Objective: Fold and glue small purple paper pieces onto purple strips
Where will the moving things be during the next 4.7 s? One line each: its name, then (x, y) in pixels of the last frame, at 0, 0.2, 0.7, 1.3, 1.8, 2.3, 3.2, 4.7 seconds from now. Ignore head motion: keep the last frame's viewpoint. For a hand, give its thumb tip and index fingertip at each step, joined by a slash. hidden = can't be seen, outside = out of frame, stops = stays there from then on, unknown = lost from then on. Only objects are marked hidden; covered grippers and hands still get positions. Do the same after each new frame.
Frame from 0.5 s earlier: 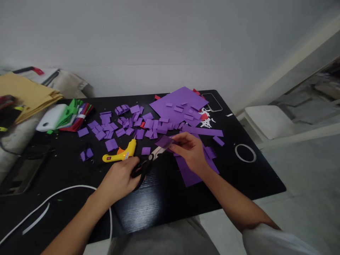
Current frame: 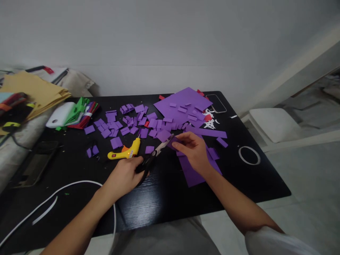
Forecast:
black-handled scissors: (154, 154) (153, 150) (159, 162) hidden hidden hidden (157, 162) hidden
larger purple paper piece: (174, 142) (174, 142) (167, 153) (159, 158) (159, 154) (158, 154) (165, 145) (145, 155)
left hand: (148, 166)/(139, 173) (153, 164)/(138, 174) (158, 168)/(153, 168) (155, 156)/(155, 153) (155, 157)/(156, 157) (155, 158)/(156, 156) (122, 158)/(125, 150) (145, 155)/(141, 155)
right hand: (172, 144)/(177, 139) (173, 142)/(177, 135) (167, 151)/(171, 143) (159, 158)/(162, 151) (164, 155)/(161, 154) (159, 159)/(162, 153) (165, 149)/(167, 143) (147, 162)/(148, 151)

